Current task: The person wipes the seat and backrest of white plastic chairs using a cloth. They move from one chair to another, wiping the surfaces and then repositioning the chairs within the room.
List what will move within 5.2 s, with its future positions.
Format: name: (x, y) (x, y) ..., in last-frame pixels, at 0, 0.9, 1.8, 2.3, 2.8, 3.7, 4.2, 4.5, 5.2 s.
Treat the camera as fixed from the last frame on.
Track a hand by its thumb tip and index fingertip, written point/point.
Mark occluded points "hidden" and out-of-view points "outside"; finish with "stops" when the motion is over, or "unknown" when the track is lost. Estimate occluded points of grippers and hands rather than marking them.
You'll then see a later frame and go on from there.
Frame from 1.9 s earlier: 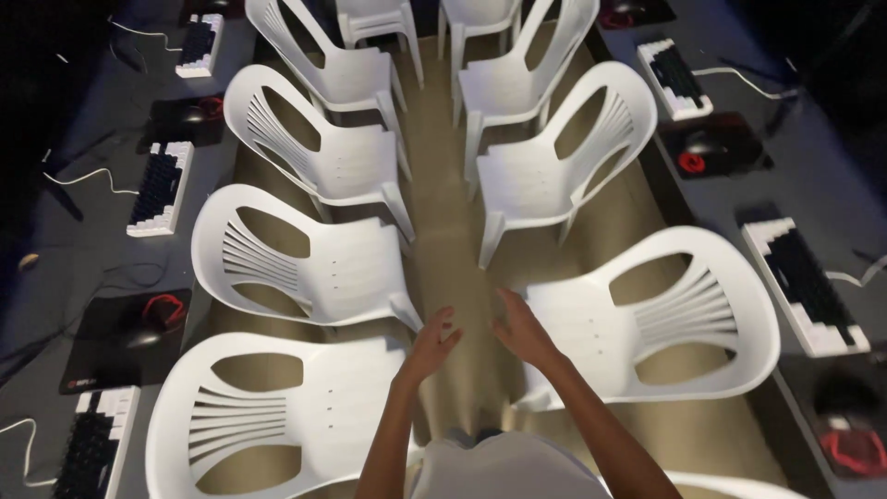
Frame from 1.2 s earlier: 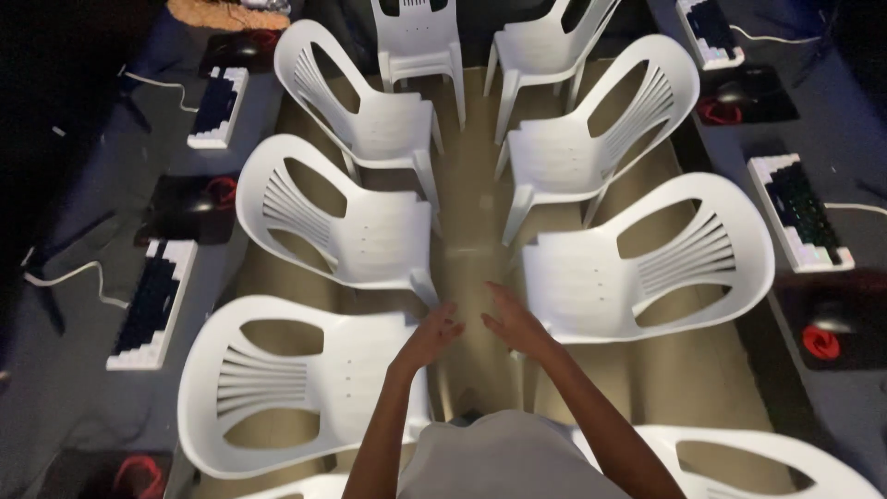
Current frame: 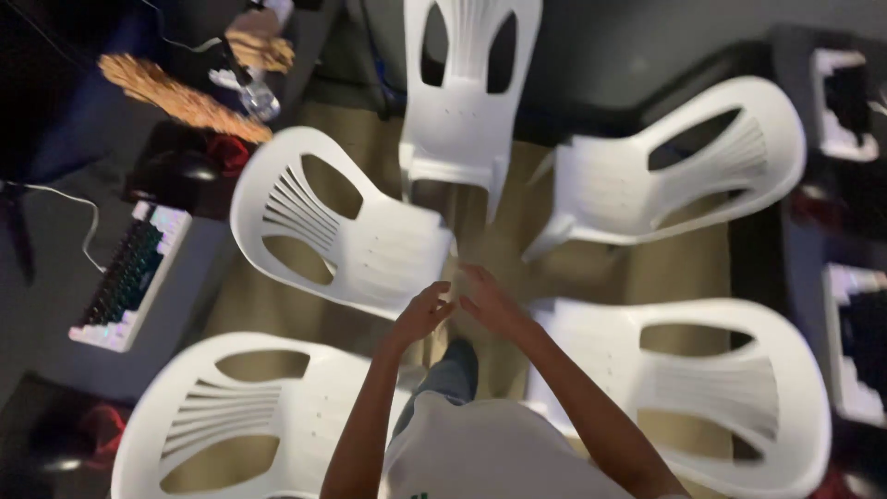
tan cleaning cloth: (259, 42) (259, 42) (252, 32) (272, 31) (288, 13) (277, 123) (301, 128) (327, 176) (347, 217)
clear spray bottle with black nozzle: (256, 96) (246, 29) outside outside outside (242, 97) (250, 93) stops
left hand: (451, 308)/(449, 287) (271, 76)/(246, 63) (275, 19)/(265, 11) outside outside (248, 88)/(234, 87) (270, 90)/(259, 88) (301, 123)/(286, 125) (360, 212)/(341, 217)
right hand: (462, 300)/(462, 268) (331, 79)/(308, 59) (306, 19)/(298, 9) outside (348, 1)/outside (221, 103)/(204, 67) (299, 109)/(266, 91) (324, 155)/(304, 166) (309, 193)/(309, 205)

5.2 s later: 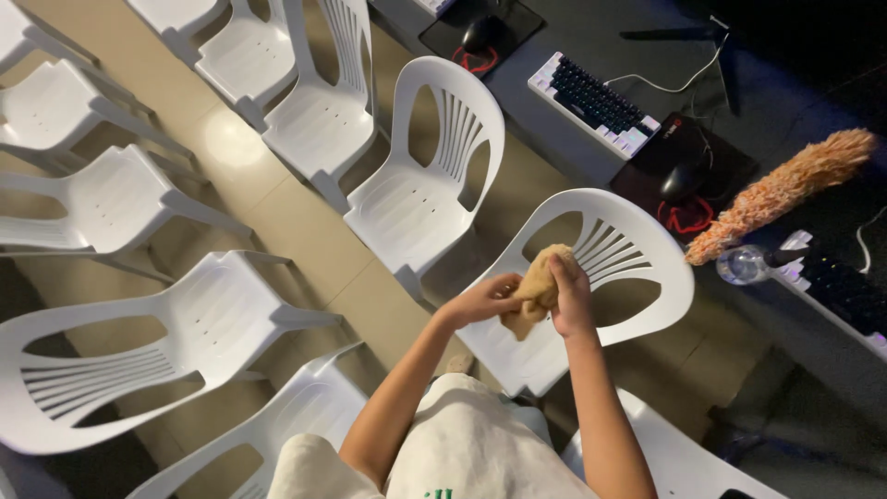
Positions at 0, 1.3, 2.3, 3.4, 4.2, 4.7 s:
tan cleaning cloth: (538, 290) outside (689, 471) (653, 480) outside (695, 487)
left hand: (519, 299)/(528, 280) outside (663, 417)/(667, 406) (640, 463)/(668, 456) outside (711, 472)/(728, 451)
right hand: (558, 260)/(551, 255) outside (682, 443)/(698, 469) (633, 452)/(654, 456) outside (681, 462)/(703, 464)

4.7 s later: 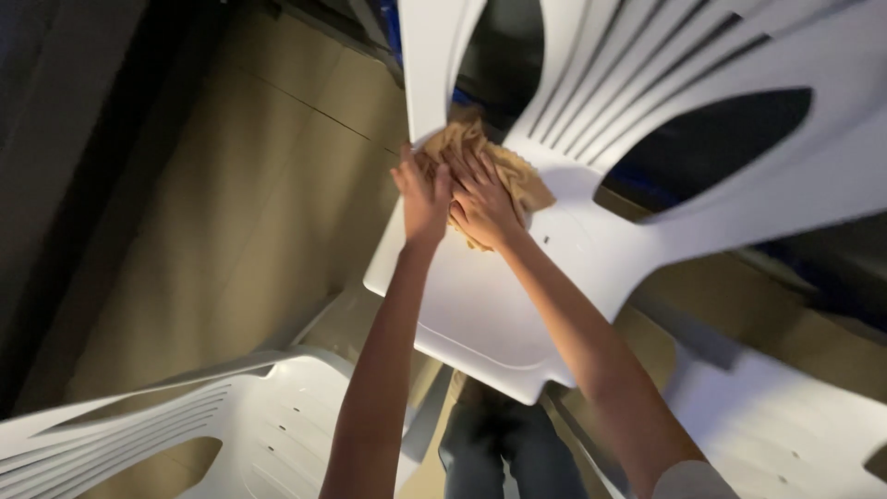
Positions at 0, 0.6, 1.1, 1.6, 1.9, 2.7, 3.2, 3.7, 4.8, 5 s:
tan cleaning cloth: (481, 176) outside outside outside outside (624, 224) (569, 193) (734, 9) (562, 125) (536, 172)
left hand: (444, 169)/(404, 144) (338, 10)/outside outside outside outside (664, 264)/(661, 220) (577, 217)/(556, 178) (838, 111)/outside (601, 164)/(555, 103) (533, 225)/(521, 172)
right hand: (449, 202)/(442, 169) (397, 26)/outside outside outside outside (635, 257)/(648, 236) (579, 197)/(554, 167) (687, 71)/(713, 20) (546, 161)/(539, 131) (526, 209)/(522, 178)

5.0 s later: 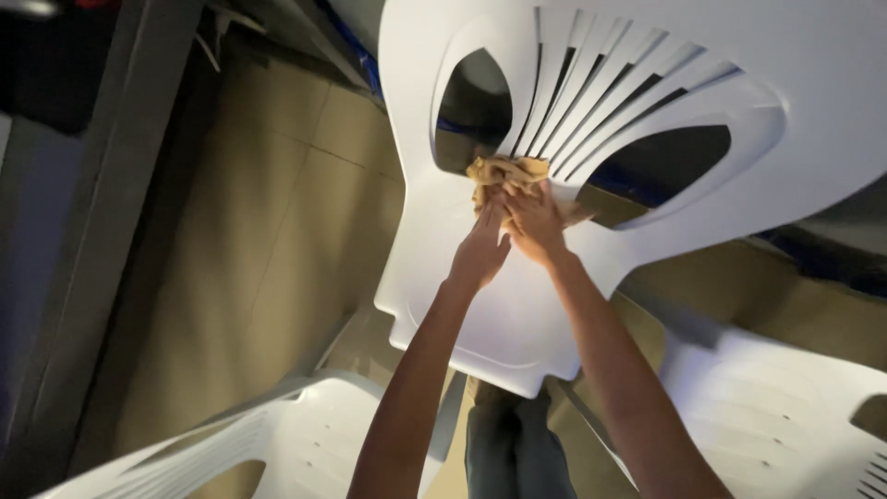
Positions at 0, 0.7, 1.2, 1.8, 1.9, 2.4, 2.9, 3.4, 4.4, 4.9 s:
white plastic chair: (541, 201) (541, 201) (541, 201) (541, 201) (541, 201) (512, 190) (515, 191) (510, 206) outside outside
tan cleaning cloth: (513, 184) (322, 282) outside outside outside outside outside outside outside hidden
left hand: (509, 240)/(493, 194) (264, 384)/(162, 341) outside (381, 308)/(363, 277) (400, 301)/(369, 263) (409, 273)/(368, 261) (411, 275)/(378, 272) (394, 306)/(371, 291) outside outside
right hand: (504, 224)/(496, 197) (246, 330)/(228, 308) outside (478, 309)/(486, 293) (522, 303)/(546, 294) (544, 297)/(564, 298) (545, 296)/(555, 295) (554, 328)/(558, 326) outside outside

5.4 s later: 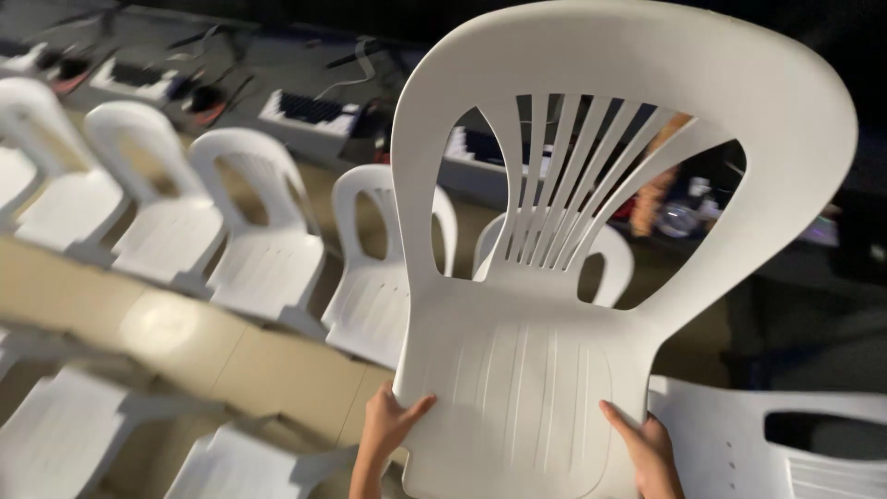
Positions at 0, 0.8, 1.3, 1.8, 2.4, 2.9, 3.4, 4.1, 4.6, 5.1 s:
white plastic chair: (534, 284) (171, 324) outside outside outside outside outside outside outside outside
left hand: (433, 397)/(407, 390) (194, 473)/(180, 498) (28, 433)/(26, 459) outside outside outside outside outside outside outside
right hand: (603, 408)/(614, 409) (311, 328)/(329, 325) (126, 283)/(157, 276) outside/(25, 214) outside outside outside outside outside outside

